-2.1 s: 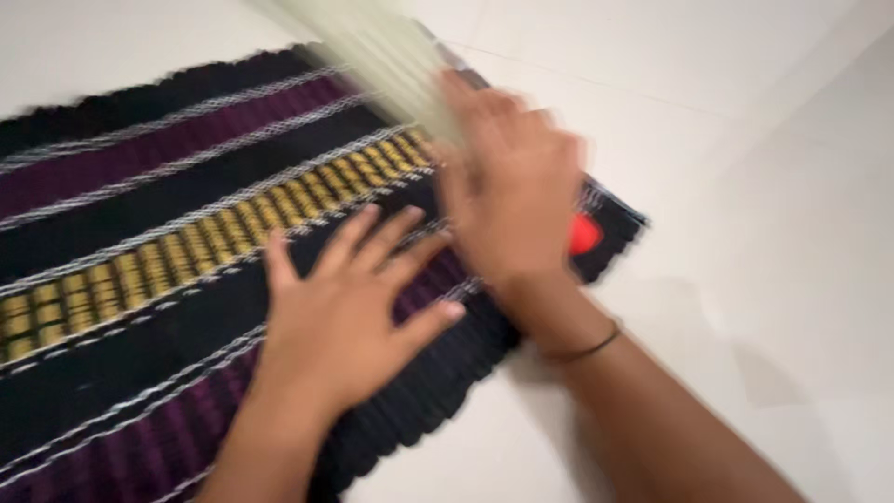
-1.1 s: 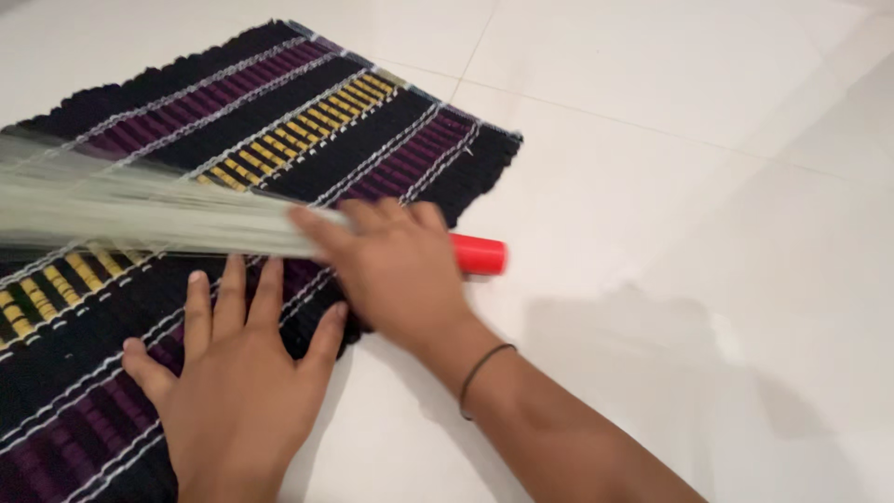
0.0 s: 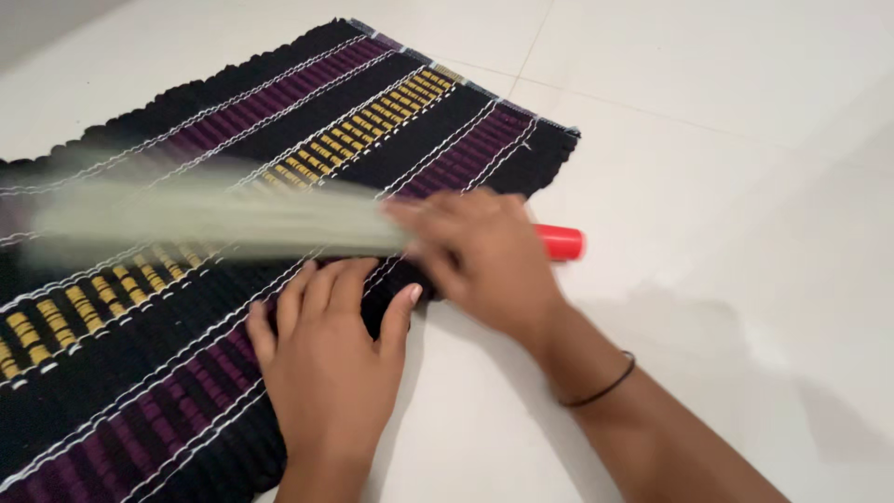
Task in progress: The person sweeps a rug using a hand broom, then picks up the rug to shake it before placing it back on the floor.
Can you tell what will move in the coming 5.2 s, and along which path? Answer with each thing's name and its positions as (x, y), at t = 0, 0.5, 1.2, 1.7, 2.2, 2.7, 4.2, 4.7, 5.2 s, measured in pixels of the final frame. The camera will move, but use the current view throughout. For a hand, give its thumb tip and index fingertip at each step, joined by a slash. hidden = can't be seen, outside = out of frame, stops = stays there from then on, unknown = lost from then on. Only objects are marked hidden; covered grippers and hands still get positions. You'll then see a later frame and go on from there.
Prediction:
hand broom with red handle: (314, 224) (383, 166) (476, 154) (475, 164) (384, 201) (478, 175) (440, 193) (412, 199) (394, 313)
left hand: (415, 296)/(366, 269) (440, 328)/(392, 285) (353, 323)/(325, 290) (349, 314)/(334, 302) (345, 315)/(333, 304) (338, 315)/(329, 305) (92, 402)/outside outside outside
right hand: (422, 242)/(401, 199) (440, 216)/(437, 161) (481, 184)/(512, 132) (497, 191)/(510, 152) (454, 221)/(445, 183) (513, 207)/(502, 172) (486, 240)/(488, 177) (488, 254)/(470, 200) (486, 299)/(444, 273)

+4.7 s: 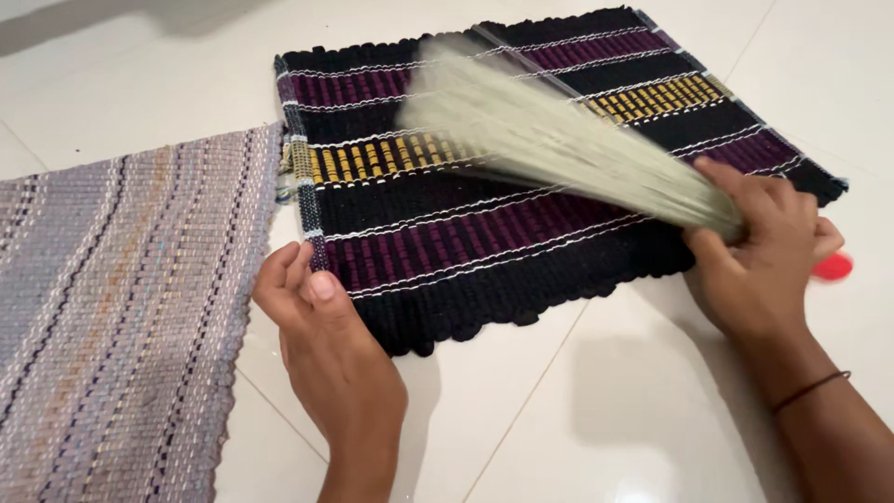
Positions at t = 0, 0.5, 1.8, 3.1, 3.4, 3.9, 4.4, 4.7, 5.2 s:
hand broom with red handle: (629, 170) (584, 273) (539, 219) (620, 206) (845, 208) (647, 181) (467, 210) (615, 151) (544, 179)
left hand: (318, 274)/(294, 245) (306, 279)/(283, 254) (491, 298)/(453, 247) (507, 316)/(479, 269) (508, 311)/(484, 273) (516, 311)/(493, 278) (516, 316)/(491, 275) stops
right hand: (698, 239)/(694, 183) (687, 281)/(652, 247) (562, 279)/(546, 265) (640, 250)/(599, 255) (751, 244)/(776, 235) (645, 240)/(646, 225) (550, 283)/(521, 232) (619, 235)/(618, 193) (599, 244)/(566, 230)

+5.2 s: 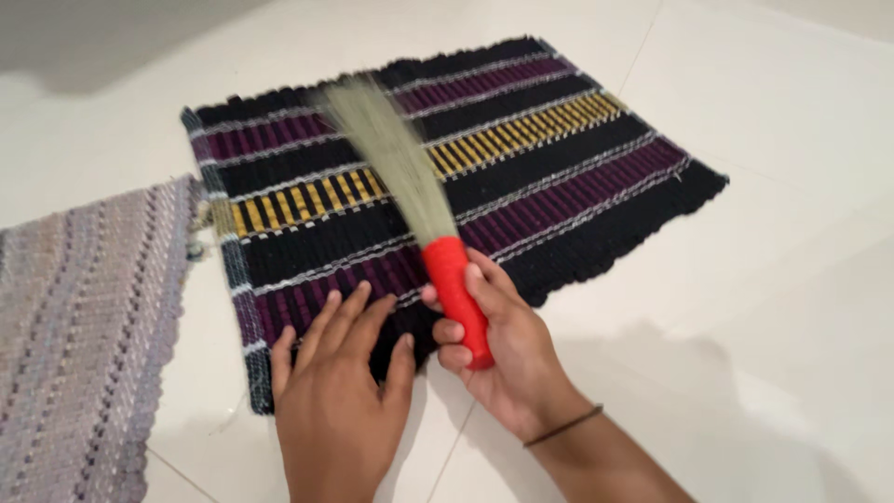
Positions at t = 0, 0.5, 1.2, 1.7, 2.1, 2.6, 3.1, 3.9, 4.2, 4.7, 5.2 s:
hand broom with red handle: (423, 207) (351, 208) (448, 190) (390, 250) (517, 173) (603, 154) (616, 186) (468, 152) (696, 156) (365, 249) (590, 159)
left hand: (403, 341)/(382, 300) (404, 342)/(380, 299) (403, 347)/(365, 299) (409, 341)/(373, 293) (408, 337)/(371, 292) (406, 339)/(371, 296) (403, 340)/(369, 294) (400, 344)/(369, 292) (389, 340)/(354, 298) (404, 337)/(387, 308) (382, 348)/(358, 298)
right hand: (476, 267)/(453, 253) (437, 251)/(417, 246) (460, 210)/(419, 207) (438, 229)/(399, 222) (497, 210)/(499, 179) (533, 212)/(555, 189) (514, 234)/(545, 219) (441, 232)/(445, 208) (553, 212)/(612, 200) (470, 316)/(447, 276) (574, 265)/(602, 222)

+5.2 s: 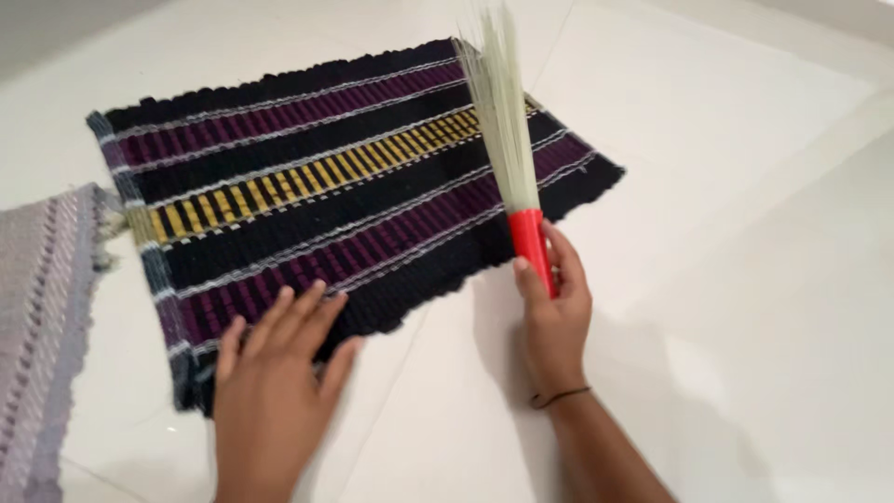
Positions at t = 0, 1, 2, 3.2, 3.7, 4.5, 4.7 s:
hand broom with red handle: (515, 172) outside stops
black rug with purple and yellow stripes: (349, 165) (297, 158) (451, 308) (335, 265) (427, 82) (345, 365) (353, 295)
left hand: (355, 338)/(331, 295) outside outside (428, 443)/(423, 365) outside outside/(39, 331) outside/(90, 323)
right hand: (518, 260)/(539, 224) (489, 69)/(444, 15) (480, 112)/(460, 78) (463, 450)/(439, 356) outside unknown

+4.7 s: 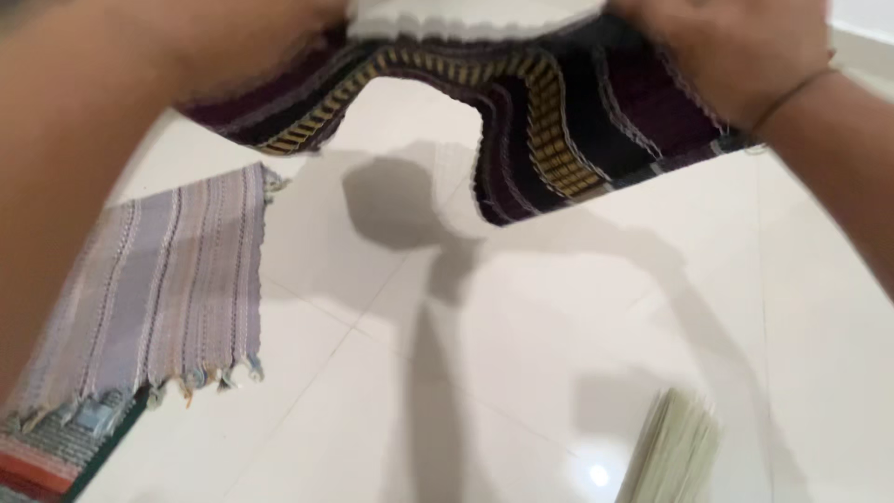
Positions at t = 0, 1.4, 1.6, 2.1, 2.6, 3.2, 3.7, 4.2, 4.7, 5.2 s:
hand broom with red handle: (664, 468) (664, 468) (664, 468) (664, 468) (664, 468) (664, 468) (692, 300) (733, 219) outside outside
black rug with purple and yellow stripes: (482, 67) (469, 27) stops
left hand: (320, 47)/(356, 46) (527, 66)/(514, 38) (531, 66)/(519, 33) (545, 78)/(522, 45) (553, 94)/(554, 84) (668, 208)/(652, 166) (746, 256)/(719, 214) (737, 136)/(710, 156) outside (600, 63)/(583, 20)
right hand: (668, 32)/(656, 26) (543, 71)/(538, 37) (541, 79)/(542, 38) (600, 82)/(629, 40) (585, 105)/(607, 75) (684, 210)/(731, 166) (688, 246)/(731, 225) (708, 163)/(750, 101) (651, 20)/outside (640, 60)/(668, 11)

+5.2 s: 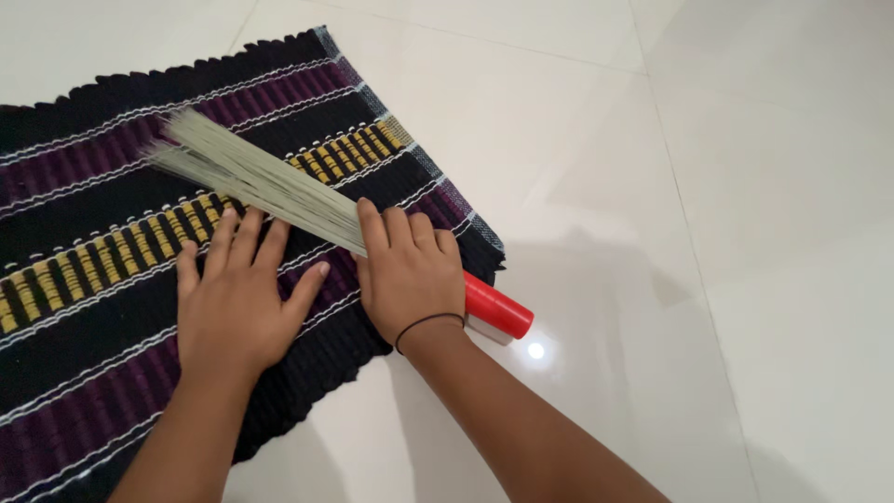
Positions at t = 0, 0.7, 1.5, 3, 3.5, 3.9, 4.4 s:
hand broom with red handle: (342, 224) (302, 206) (285, 250) (256, 256) (221, 268) (270, 199) (206, 249)
left hand: (320, 267)/(279, 216) (344, 265)/(278, 211) (341, 256)/(294, 201) (334, 305)/(272, 253) (334, 298)/(270, 240) stops
right hand: (362, 258)/(365, 201) (363, 249)/(361, 196) (350, 251)/(346, 194) (328, 239)/(314, 198) (315, 248)/(284, 207) (349, 216)/(357, 164) (321, 246)/(319, 191)

